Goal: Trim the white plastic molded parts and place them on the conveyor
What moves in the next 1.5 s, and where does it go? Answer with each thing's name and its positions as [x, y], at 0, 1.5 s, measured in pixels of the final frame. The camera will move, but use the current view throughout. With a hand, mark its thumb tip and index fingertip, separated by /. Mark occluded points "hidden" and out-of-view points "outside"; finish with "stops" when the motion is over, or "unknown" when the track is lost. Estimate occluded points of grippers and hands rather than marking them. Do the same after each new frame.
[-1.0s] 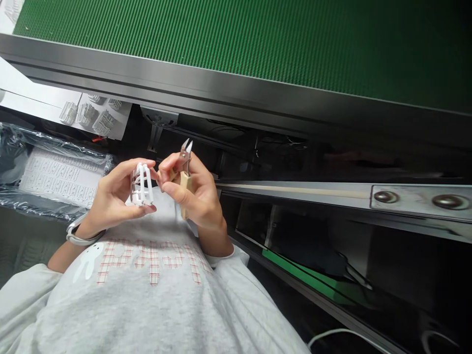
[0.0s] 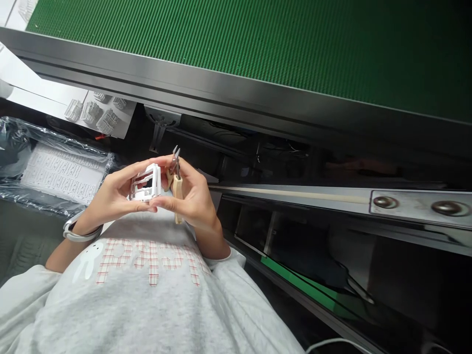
beige-handled cutting pliers: [176, 182] [145, 176]
white plastic molded frame parts: [146, 185] [130, 184]
left hand: [159, 212]/[163, 161] [137, 197]/[135, 182]
right hand: [144, 205]/[150, 166] [122, 193]/[128, 171]

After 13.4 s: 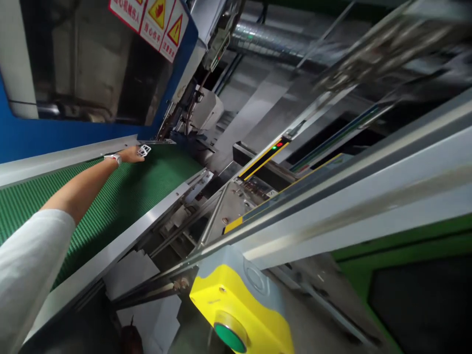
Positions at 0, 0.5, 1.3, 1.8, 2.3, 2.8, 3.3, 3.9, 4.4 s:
beige-handled cutting pliers: hidden hidden [156, 343] outside outside hidden hidden hidden hidden
white plastic molded frame parts: [144, 150] [147, 145] outside outside hidden hidden hidden hidden hidden
left hand: [144, 161]/[141, 157] [154, 152]/[151, 147] outside unknown

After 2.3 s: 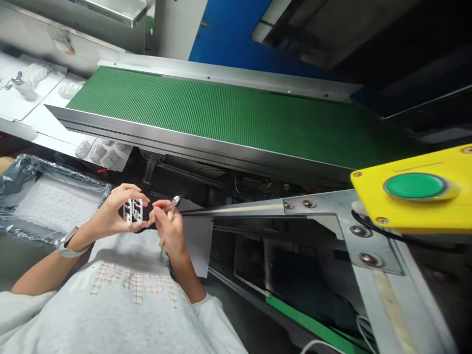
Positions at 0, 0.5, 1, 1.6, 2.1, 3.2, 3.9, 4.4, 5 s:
beige-handled cutting pliers: [170, 211] [140, 219] [132, 220] [139, 217] [144, 213] [138, 228] [143, 203] [138, 207] [136, 211]
white plastic molded frame parts: [133, 211] [114, 212] [108, 209] [117, 210] [116, 200] [110, 196] [116, 196] [113, 199] [110, 201]
left hand: [146, 219]/[145, 204] [123, 221]/[125, 207] [119, 219]/[122, 206] [127, 220]/[132, 207] [123, 212]/[120, 191] [115, 207]/[115, 191] [122, 209]/[123, 191] [118, 212]/[121, 193] [116, 214]/[119, 197]
right hand: [152, 206]/[153, 205] [123, 209]/[123, 215] [111, 211]/[116, 214] [119, 208]/[127, 212] [128, 204]/[130, 202] [130, 227]/[135, 221] [135, 216]/[142, 190] [132, 220]/[135, 197] [131, 221]/[136, 201]

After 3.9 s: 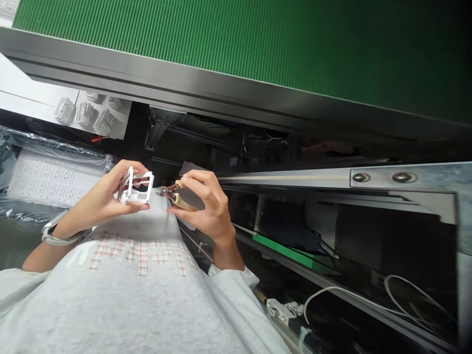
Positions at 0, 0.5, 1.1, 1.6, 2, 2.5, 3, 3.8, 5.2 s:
beige-handled cutting pliers: [177, 195] [172, 201] [172, 207] [173, 208] [176, 207] [188, 200] [186, 197] [183, 211] [166, 204]
white plastic molded frame parts: [136, 187] [133, 193] [130, 196] [131, 196] [133, 196] [134, 197] [131, 193] [138, 190] [129, 182]
left hand: [150, 205]/[143, 178] [146, 210]/[142, 182] [144, 214]/[140, 187] [143, 214]/[138, 187] [147, 214]/[143, 188] [149, 216]/[146, 187] [143, 202]/[148, 178] [153, 200]/[149, 172] [142, 184]/[135, 164]
right hand: [166, 209]/[177, 178] [163, 215]/[169, 189] [166, 220]/[171, 195] [166, 218]/[171, 197] [169, 217]/[173, 200] [182, 212]/[187, 193] [177, 201]/[189, 190] [172, 216]/[186, 204] [154, 205]/[166, 203]

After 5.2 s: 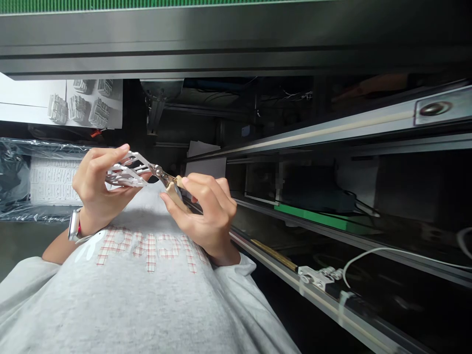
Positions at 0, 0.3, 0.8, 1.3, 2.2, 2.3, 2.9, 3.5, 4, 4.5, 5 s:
beige-handled cutting pliers: [175, 187] [180, 187] [181, 188] [185, 198] [192, 208] [192, 209] [190, 206] [190, 200] stops
white plastic molded frame parts: [130, 170] [130, 169] [133, 176] [137, 177] [156, 202] [156, 202] [153, 201] [152, 197] [150, 196] stops
left hand: [146, 170]/[130, 147] [151, 174]/[130, 146] [154, 177]/[135, 153] [155, 181]/[140, 154] [174, 221]/[176, 184] [174, 220]/[176, 183] [169, 217]/[172, 177] [167, 216]/[155, 184] [162, 213]/[155, 183] [164, 216]/[155, 184] [163, 218]/[155, 188]
right hand: [162, 190]/[175, 186] [169, 196]/[185, 188] [167, 195]/[185, 190] [170, 205]/[189, 195] [182, 220]/[189, 202] [182, 221]/[189, 202] [182, 220]/[187, 200] [182, 213]/[189, 194] [180, 215]/[184, 195] [182, 214]/[185, 197] [182, 213]/[187, 200]

